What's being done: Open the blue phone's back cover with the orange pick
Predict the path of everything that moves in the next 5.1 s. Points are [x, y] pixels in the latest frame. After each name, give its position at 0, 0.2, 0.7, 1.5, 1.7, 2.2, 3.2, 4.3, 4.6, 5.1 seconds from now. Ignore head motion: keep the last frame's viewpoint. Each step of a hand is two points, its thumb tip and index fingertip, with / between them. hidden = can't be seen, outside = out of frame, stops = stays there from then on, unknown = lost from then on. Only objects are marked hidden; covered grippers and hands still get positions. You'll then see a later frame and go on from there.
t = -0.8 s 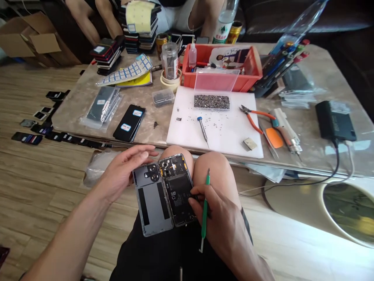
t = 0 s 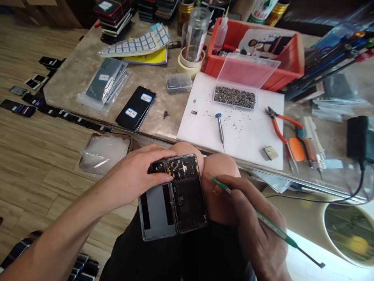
green pry tool: [263, 219] [249, 212] [228, 187] [224, 169] [225, 175] [233, 174] [231, 174] [233, 170] [233, 171] [226, 162]
left hand: [170, 173]/[178, 155] [166, 172]/[176, 151] [167, 171]/[175, 164] [169, 173]/[176, 169] [169, 172]/[174, 168] [170, 172]/[175, 163] [172, 174]/[176, 156] stops
right hand: [231, 188]/[216, 180] [216, 189]/[212, 187] [199, 179]/[197, 177] [196, 165]/[195, 171] [197, 171]/[193, 172] [207, 167]/[202, 175] [206, 166]/[201, 168] [209, 164]/[205, 164] [208, 165]/[204, 169] [204, 159]/[200, 166]

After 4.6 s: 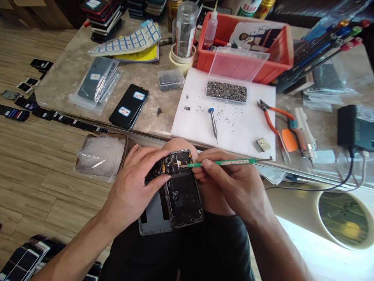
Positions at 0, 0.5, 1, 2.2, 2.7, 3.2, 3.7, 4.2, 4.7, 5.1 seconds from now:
green pry tool: [223, 162] [216, 154] [218, 154] [222, 159] [217, 154] [222, 167] [232, 171] [230, 169] [227, 182] [223, 195]
left hand: [167, 170]/[169, 153] [166, 170]/[168, 153] [166, 170]/[169, 153] [166, 170]/[167, 154] [164, 170]/[171, 159] [163, 170]/[171, 165] [162, 170]/[169, 168] [162, 171]/[169, 168] [162, 172]/[170, 165] [169, 171]/[177, 154]
right hand: [198, 158]/[196, 162] [194, 152]/[192, 159] [199, 154]/[192, 162] [199, 162]/[191, 159] [197, 154]/[188, 161] [198, 163]/[191, 167] [208, 162]/[199, 170] [207, 162]/[199, 172] [198, 171]/[192, 172] [193, 175]/[188, 175]

